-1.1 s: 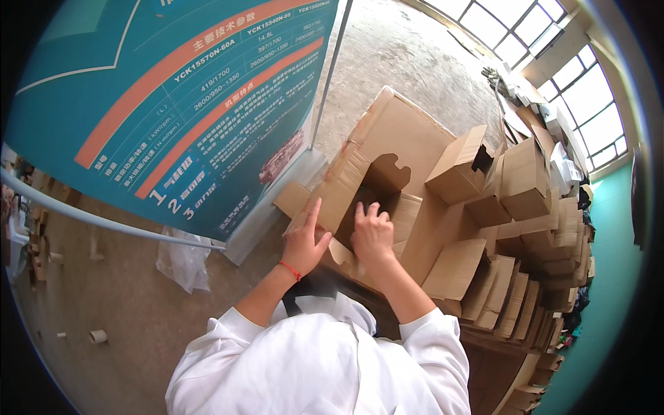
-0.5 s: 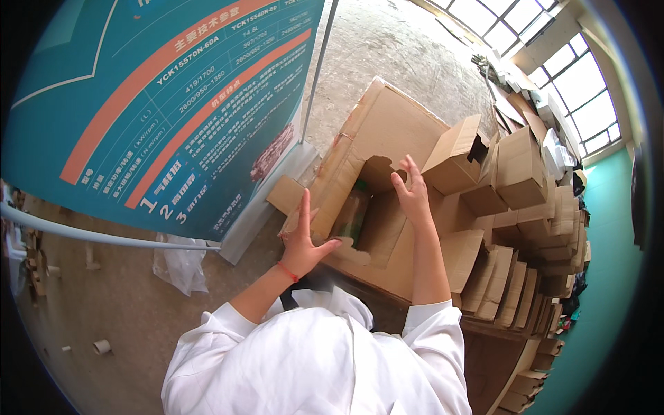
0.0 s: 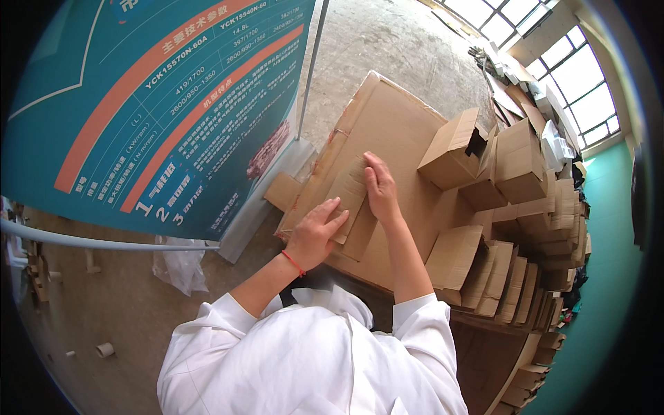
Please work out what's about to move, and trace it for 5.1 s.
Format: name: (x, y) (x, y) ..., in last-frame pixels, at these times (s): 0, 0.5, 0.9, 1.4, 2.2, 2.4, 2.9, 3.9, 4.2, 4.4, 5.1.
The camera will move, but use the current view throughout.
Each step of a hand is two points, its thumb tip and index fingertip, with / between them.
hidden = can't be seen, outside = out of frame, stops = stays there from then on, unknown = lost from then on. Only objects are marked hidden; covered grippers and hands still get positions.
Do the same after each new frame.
brown cardboard box: (453, 262) (453, 262) (453, 262) (427, 237) (401, 220) stops
left hand: (330, 235)/(347, 214) (359, 261)/(359, 224) (360, 247)/(360, 206) (354, 237)/(357, 201) (370, 222)/(364, 208) (360, 219)/(364, 201) (378, 257)/(378, 207) unknown
right hand: (366, 169)/(366, 156) (376, 193)/(385, 184) (409, 219)/(427, 204) (409, 241)/(409, 238) (370, 250)/(374, 229) (385, 227)/(393, 200) (393, 203)/(404, 173) (492, 286)/(482, 289) (480, 278)/(470, 277) (476, 277)/(469, 277) (509, 277)/(521, 274)

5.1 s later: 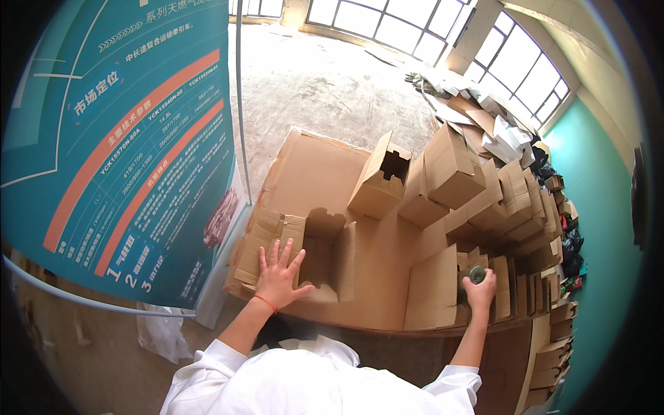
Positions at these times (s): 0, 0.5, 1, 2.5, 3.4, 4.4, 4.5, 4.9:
brown cardboard box: (321, 256) (317, 257) hidden (318, 253) (308, 259) (302, 255) stops
brown cardboard box: (436, 290) (436, 290) (436, 290) (436, 290) (436, 290) (361, 262) (360, 260) (361, 265)
clear plastic bottle with green label: (474, 277) (353, 256) (315, 258) hidden hidden hidden hidden hidden
right hand: (469, 278)/(483, 271) (365, 273)/(381, 242) (326, 283)/(323, 271) (371, 239)/(361, 227) (316, 252)/(333, 235) (338, 266)/(342, 264) (335, 263)/(337, 254) (343, 274)/(357, 252)

